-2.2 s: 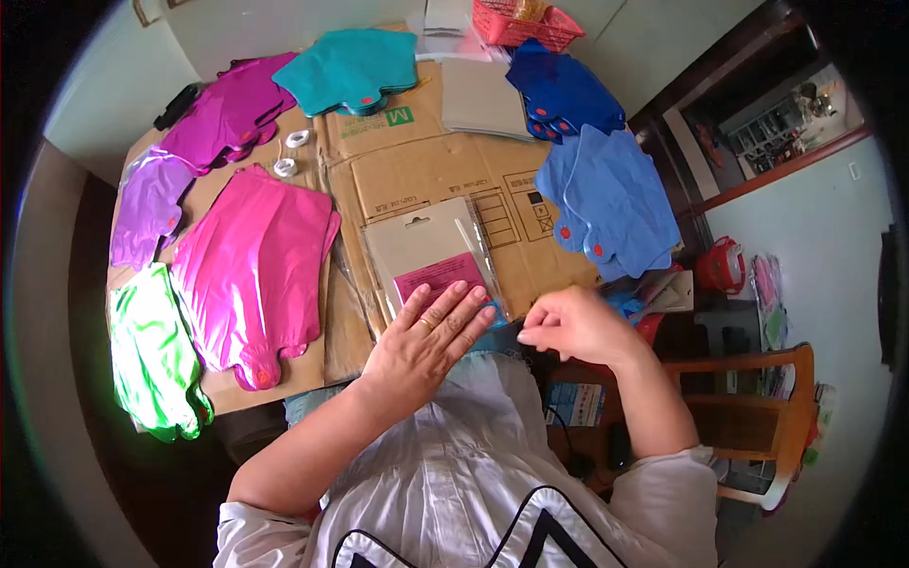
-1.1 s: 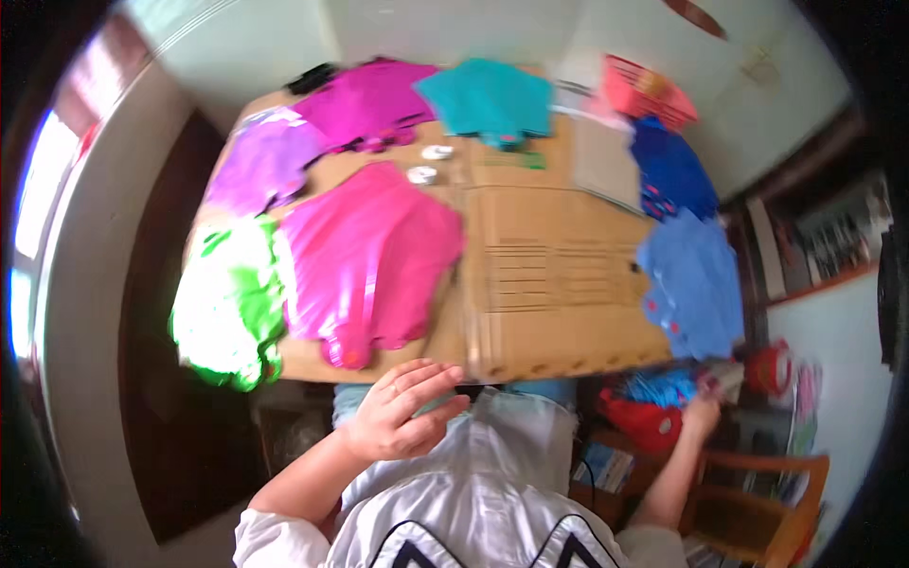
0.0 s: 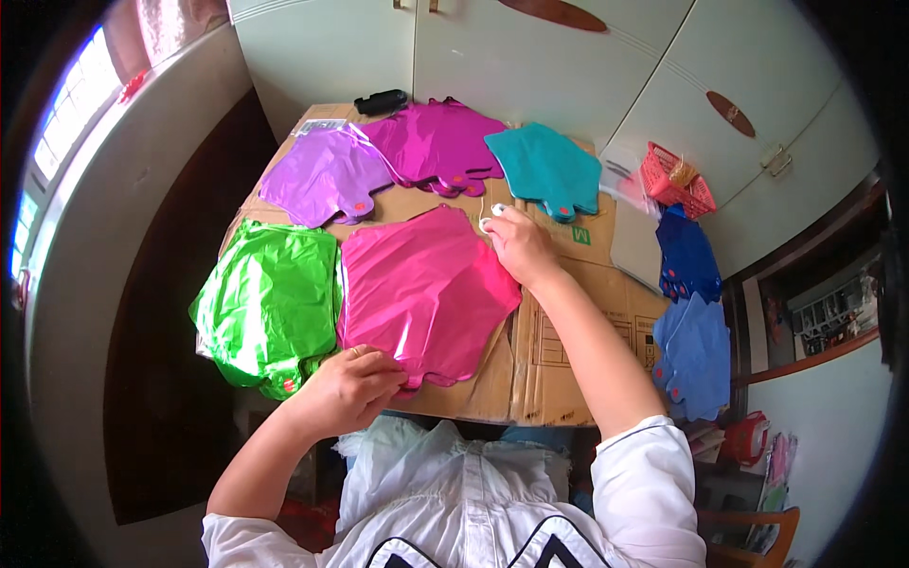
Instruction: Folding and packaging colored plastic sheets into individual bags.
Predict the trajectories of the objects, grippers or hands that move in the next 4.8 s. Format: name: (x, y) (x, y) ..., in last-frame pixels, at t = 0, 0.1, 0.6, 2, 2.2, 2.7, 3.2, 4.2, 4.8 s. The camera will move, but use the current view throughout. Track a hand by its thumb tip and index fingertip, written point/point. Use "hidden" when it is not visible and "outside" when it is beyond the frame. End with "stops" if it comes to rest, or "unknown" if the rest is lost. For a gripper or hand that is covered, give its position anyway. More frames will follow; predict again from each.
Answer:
pink foil sheet: (426, 294) (426, 294) (418, 295) (421, 281) (420, 280) (420, 281) (519, 205) (571, 322) (538, 329)
left hand: (392, 391)/(401, 381) (388, 390)/(400, 383) (387, 383)/(398, 374) (397, 359)/(397, 342) (385, 349)/(391, 331) (394, 380)/(394, 354) (393, 376)/(379, 325) (391, 346)/(386, 322) (286, 402)/(285, 383)
right hand: (488, 232)/(485, 225) (490, 225)/(485, 220) (454, 346)/(450, 335) (416, 359)/(421, 349) (423, 348)/(432, 343) (418, 345)/(415, 337) (592, 153)/(586, 148) (566, 399)/(568, 376) (568, 358)/(566, 341)

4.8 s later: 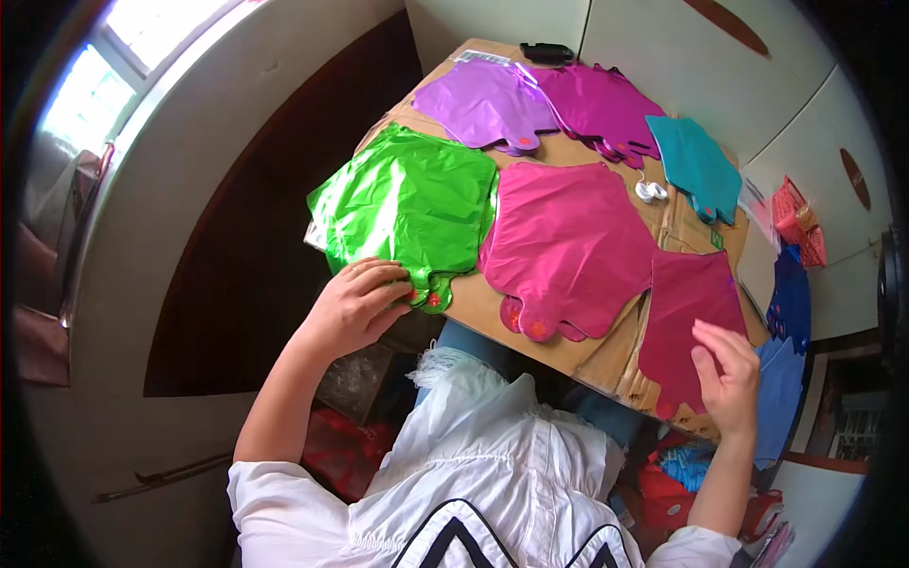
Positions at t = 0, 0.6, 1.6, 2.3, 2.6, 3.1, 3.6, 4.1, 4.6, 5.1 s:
green foil sheet: (405, 209) (398, 200) (401, 193) (436, 139) (568, 31) (642, 40) (570, 39) (459, 32) (489, 90) (499, 83)
light purple foil sheet: (483, 102) (483, 102) (483, 102) (483, 102) (483, 102) (483, 102) (483, 102) (483, 102) (468, 119) (446, 106)
left hand: (402, 307)/(410, 287) (396, 274)/(401, 269) (412, 285)/(404, 253) (416, 284)/(388, 218) (411, 286)/(380, 216) (518, 156)/(531, 140) (512, 157)/(524, 146) (512, 151)/(519, 145) (518, 137)/(517, 134) (525, 116)/(532, 98)
right hand: (697, 350)/(699, 333) (430, 261)/(421, 258) (424, 238)/(424, 233) (475, 115)/(477, 114) (637, 8)/(629, 4) outside (532, 51)/(533, 57) (502, 60)/(494, 54) (528, 127)/(522, 124) (528, 128)/(524, 120)

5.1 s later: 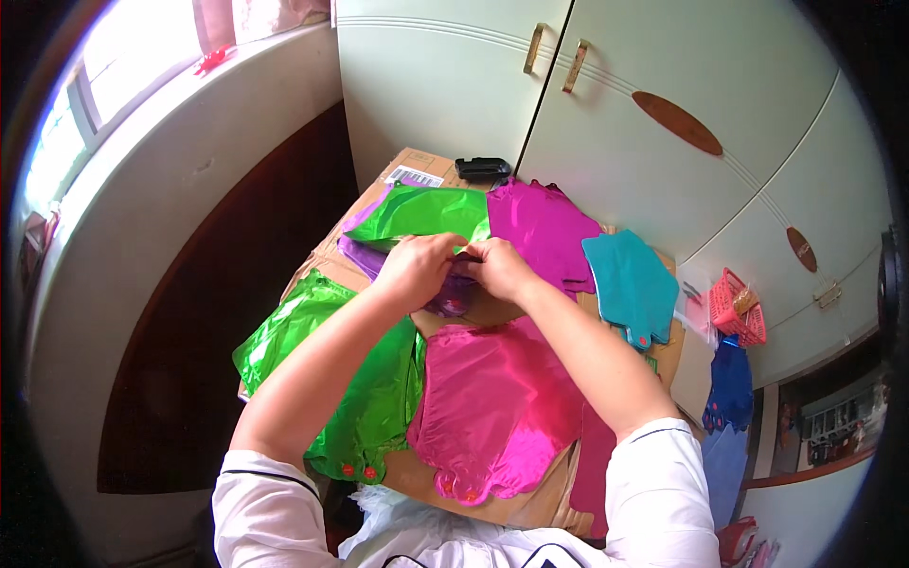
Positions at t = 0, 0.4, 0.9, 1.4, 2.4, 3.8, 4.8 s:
green foil sheet: (426, 214) (428, 196) (562, 54) (576, 176) (535, 217) (589, 89) (653, 264)
light purple foil sheet: (369, 251) (416, 221) (543, 126) (548, 189) (605, 221) (589, 127) (711, 294)
magenta foil sheet: (544, 231) (544, 231) (544, 231) (544, 231) (551, 263) (607, 178) (638, 285)
left hand: (451, 267)/(460, 244) (443, 298)/(436, 280) (442, 302)/(429, 276) (531, 296)/(546, 284) (536, 281)/(542, 277) (528, 291)/(514, 244) (616, 330)/(629, 328)
right hand: (454, 270)/(451, 259) (461, 227)/(457, 220) (613, 114)/(614, 113) (588, 220)/(586, 220) (554, 264)/(552, 257) (640, 157)/(638, 161) (650, 302)/(649, 296)

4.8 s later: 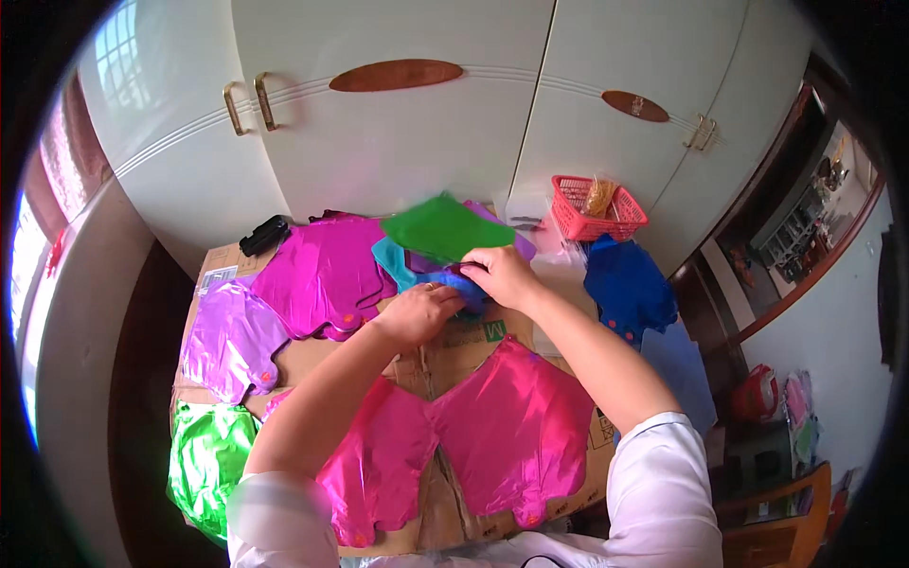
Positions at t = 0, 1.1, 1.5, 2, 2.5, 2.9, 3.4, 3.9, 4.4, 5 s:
green foil sheet: (445, 229) (458, 230) (458, 227) (463, 191) (588, 91) (740, 160) (651, 262) (639, 266) (642, 267) hidden
light purple foil sheet: (500, 227) (495, 216) (497, 215) hidden hidden hidden (679, 283) (668, 276) (668, 274) hidden
magenta foil sheet: (430, 261) (479, 264) (475, 255) (494, 223) (617, 218) (757, 271) (685, 325) (678, 317) (680, 313) hidden
teal foil sheet: (398, 263) (404, 253) (420, 264) (445, 232) (576, 159) (739, 228) (662, 291) (653, 293) (681, 266) (708, 239)
dark blue foil sheet: (628, 284) (628, 284) (628, 284) (628, 284) (628, 284) (628, 284) (628, 284) (616, 298) (631, 300) (674, 272)
left hand: (447, 313)/(461, 302) (458, 277)/(464, 262) (440, 316)/(444, 307) (450, 291)/(442, 269) (445, 299)/(436, 270) (436, 294)/(425, 262) (594, 335)/(603, 324) (596, 318)/(595, 315) (618, 296)/(619, 291) (604, 320)/(604, 307)
right hand: (462, 268)/(460, 261) (468, 277)/(466, 261) (468, 269)/(466, 253) (484, 224)/(485, 222) (633, 131)/(634, 136) (767, 196)/(767, 195) (634, 287)/(635, 288) (625, 296)/(628, 295) (622, 303)/(623, 293) (698, 264)/(694, 266)

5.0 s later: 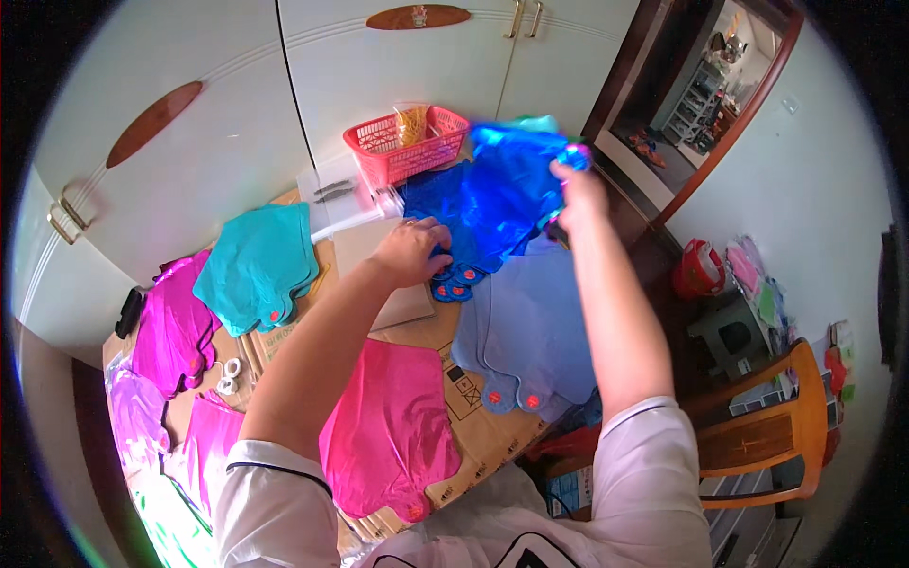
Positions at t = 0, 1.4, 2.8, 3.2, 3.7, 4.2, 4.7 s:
green foil sheet: hidden (551, 300) (681, 197) (646, 222) (553, 286) (360, 402) (337, 442)
light purple foil sheet: hidden (609, 299) hidden hidden hidden (444, 384) (396, 402)
magenta foil sheet: hidden (625, 352) (673, 349) (716, 324) (737, 325) (639, 372) (435, 430)
teal foil sheet: (534, 125) hidden (654, 343) (693, 324) (718, 337) hidden hidden
dark blue foil sheet: (518, 177) (554, 356) (718, 264) (767, 255) (750, 234) hidden hidden
light blue foil sheet: (537, 327) (518, 355) (651, 263) (680, 264) (694, 282) (566, 319) (302, 372)
left hand: (446, 261)/(442, 247) (524, 379)/(529, 375) (533, 379)/(531, 332) (531, 375)/(526, 324) (532, 354)/(525, 310) (322, 559)/(324, 551) (416, 540)/(428, 533)
right hand: (550, 159)/(548, 162) (554, 366)/(560, 358) (706, 270)/(707, 265) (751, 251)/(753, 249) (737, 245)/(736, 238) (419, 462)/(413, 463) (430, 478)/(405, 479)

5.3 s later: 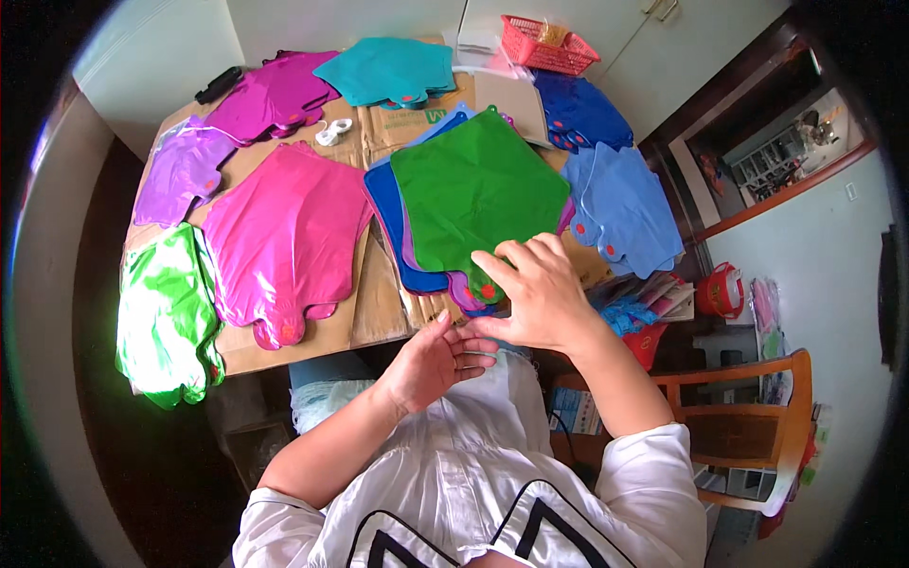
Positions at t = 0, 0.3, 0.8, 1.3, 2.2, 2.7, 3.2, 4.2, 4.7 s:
green foil sheet: (479, 196) (474, 202) (449, 270) (462, 259) (465, 267) (479, 284) (477, 285) (481, 280) (485, 275)
light purple foil sheet: (412, 244) (409, 254) (552, 267) (560, 253) (563, 263) hidden hidden hidden hidden
dark blue foil sheet: (388, 213) (387, 220) (362, 287) (376, 286) (367, 280) (381, 293) hidden hidden hidden
light blue foil sheet: (443, 125) (442, 127) (407, 188) (408, 185) (423, 181) (552, 222) (541, 217) (439, 203) hidden
left hand: (441, 309)/(490, 329) (444, 314)/(490, 335) (439, 332)/(498, 332) (498, 352)/(513, 345) (491, 369)/(500, 366) (489, 379)/(499, 381) (502, 376)/(508, 382) (513, 361)/(524, 367) (508, 361)/(515, 369)
right hand: (486, 314)/(483, 254) (487, 303)/(491, 275) (486, 404)/(484, 338) (534, 318)/(535, 307) (530, 322)/(521, 301) (525, 320)/(521, 300) (492, 184)/(509, 199) (478, 172)/(488, 170) (498, 185)/(487, 174)

